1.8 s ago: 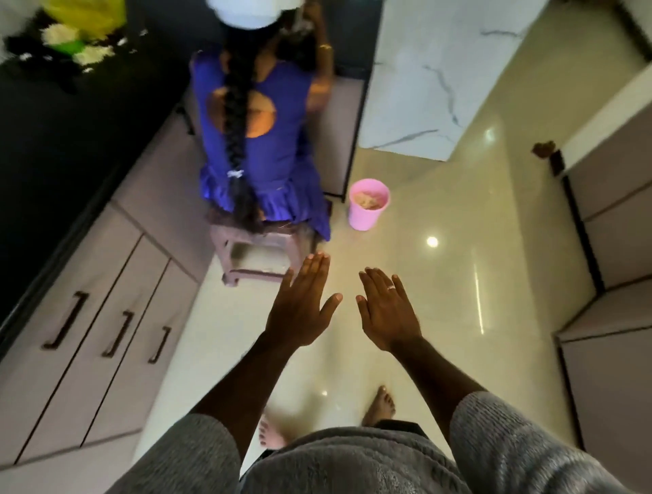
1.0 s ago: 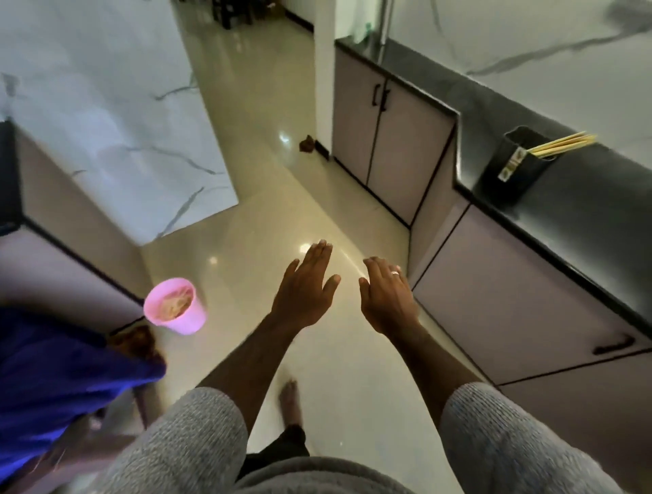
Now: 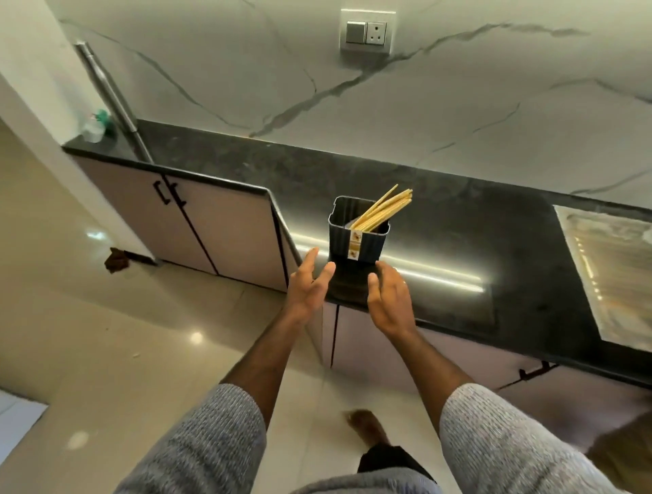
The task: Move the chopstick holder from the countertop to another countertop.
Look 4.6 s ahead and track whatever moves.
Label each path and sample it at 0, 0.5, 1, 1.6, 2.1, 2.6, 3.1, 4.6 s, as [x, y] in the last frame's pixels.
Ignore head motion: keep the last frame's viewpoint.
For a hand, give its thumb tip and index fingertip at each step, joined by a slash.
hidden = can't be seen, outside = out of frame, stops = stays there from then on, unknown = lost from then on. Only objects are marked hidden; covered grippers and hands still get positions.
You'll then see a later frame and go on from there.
dark ribbed chopstick holder: [358, 232] [357, 230] [354, 227] [291, 288] [263, 480] outside hidden hidden
left hand: [332, 264]/[317, 247] [348, 211]/[325, 207] [339, 226]/[342, 210] [289, 299]/[267, 294] outside unknown
right hand: [370, 273]/[373, 262] [381, 229]/[387, 219] [376, 220]/[379, 212] [315, 274]/[315, 255] [296, 468]/[274, 435] outside unknown

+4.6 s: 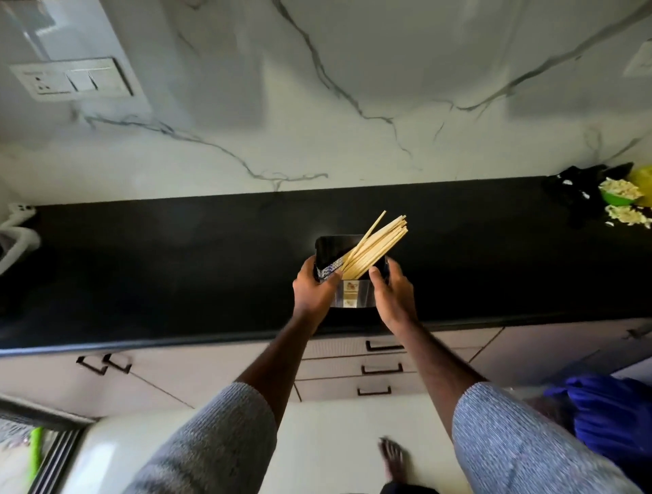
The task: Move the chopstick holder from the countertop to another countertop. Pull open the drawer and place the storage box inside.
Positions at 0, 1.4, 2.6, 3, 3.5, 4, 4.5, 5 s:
dark ribbed chopstick holder: [350, 272] [355, 243] stops
drawer with black handle: [385, 344] [385, 344] [385, 344] [389, 343] [389, 349] [391, 366] [400, 400] [405, 433]
left hand: [338, 273]/[322, 257] [341, 281]/[334, 265] [385, 374]/[384, 341] [387, 376]/[385, 341] [386, 387]/[388, 351] [397, 448]/[398, 403] outside outside
right hand: [372, 266]/[386, 257] [383, 258]/[391, 247] [406, 371]/[399, 337] [407, 372]/[399, 338] [406, 388]/[402, 350] [419, 451]/[415, 403] outside outside

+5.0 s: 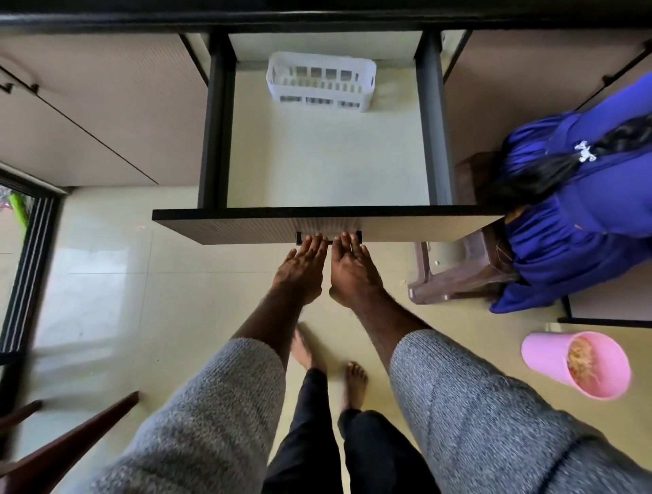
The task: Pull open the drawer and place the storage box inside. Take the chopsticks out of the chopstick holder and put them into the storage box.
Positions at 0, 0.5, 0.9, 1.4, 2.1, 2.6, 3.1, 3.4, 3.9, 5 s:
white slotted storage box: [321, 82] [321, 82] [321, 82] [321, 82] [323, 89] [322, 126] stops
left hand: [311, 275]/[322, 235] [314, 246]/[325, 233] [294, 122]/[305, 132] [278, 75]/[277, 82] [272, 85]/[270, 87] [260, 134]/[271, 138] [247, 104]/[253, 114] outside outside outside
right hand: [338, 280]/[340, 234] [347, 257]/[342, 246] [347, 159]/[344, 160] [364, 87]/[365, 88] [379, 95]/[377, 94] [388, 127]/[378, 125] [374, 111]/[374, 105] [328, 11]/[324, 5] outside outside

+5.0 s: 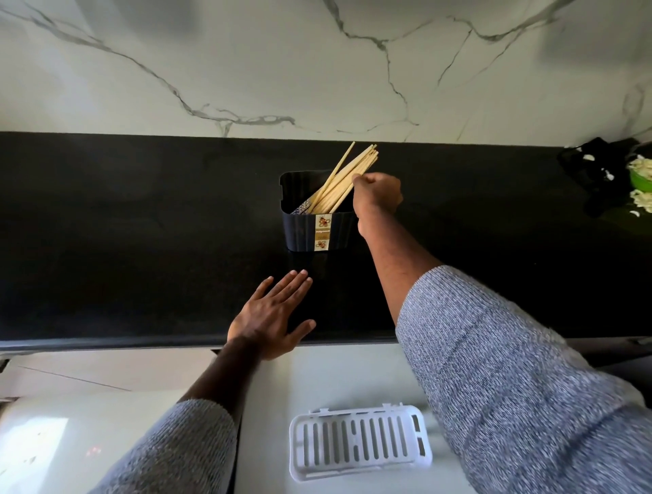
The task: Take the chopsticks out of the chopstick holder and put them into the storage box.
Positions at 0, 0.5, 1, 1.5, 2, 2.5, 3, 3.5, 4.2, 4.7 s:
pair of wooden chopsticks with blue ends: hidden [358, 184] [384, 185] [411, 373] [366, 435] [359, 429] [351, 431] stops
right hand: [356, 176]/[361, 178] [356, 166]/[361, 175] [409, 162]/[412, 169] [447, 365]/[447, 366] [390, 416]/[389, 424] [383, 411]/[381, 416] [380, 411]/[377, 416] [387, 414]/[380, 412] [367, 193]/[373, 193] [349, 176]/[359, 184]

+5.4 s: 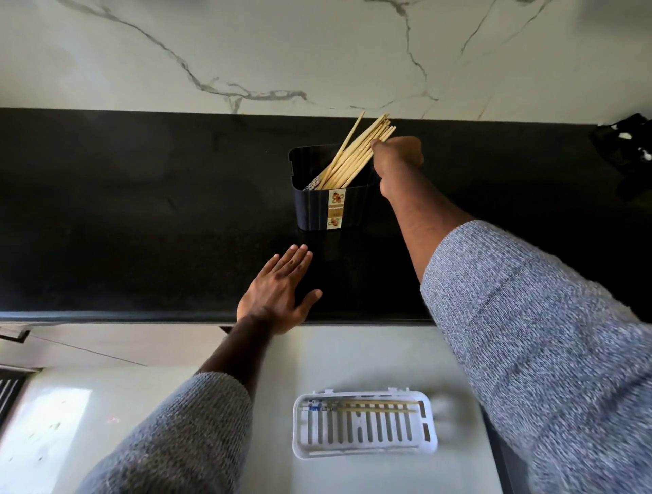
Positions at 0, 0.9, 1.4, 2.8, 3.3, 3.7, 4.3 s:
pair of wooden chopsticks with blue ends: [362, 163] [406, 274] [377, 422] [353, 416] stops
right hand: [373, 143]/[378, 145] [454, 266]/[450, 268] [420, 410]/[411, 420] [386, 290]/[381, 288] [384, 165]/[388, 166] [366, 149]/[373, 154] [363, 144]/[366, 148]

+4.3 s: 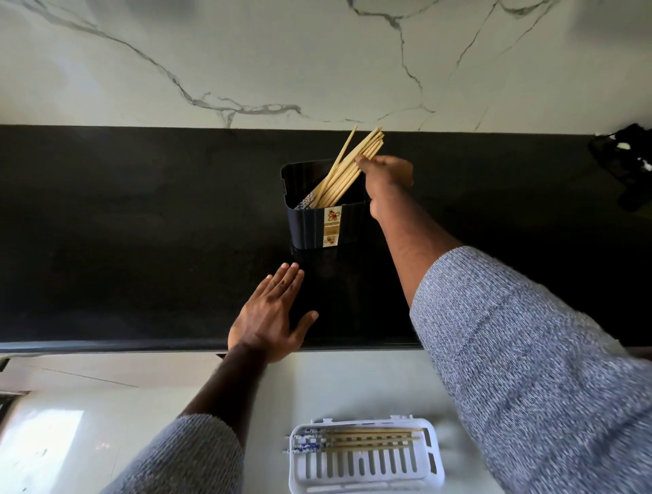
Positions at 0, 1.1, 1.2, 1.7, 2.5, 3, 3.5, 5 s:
pair of wooden chopsticks with blue ends: [351, 179] [372, 176] [372, 177] [404, 260] [371, 455] [364, 447] [358, 451] [358, 451]
right hand: [359, 160]/[362, 163] [395, 149]/[396, 153] [412, 148]/[409, 153] [457, 240]/[450, 250] [412, 434]/[403, 456] [401, 430]/[394, 448] [404, 429]/[399, 423] [357, 157]/[360, 162]

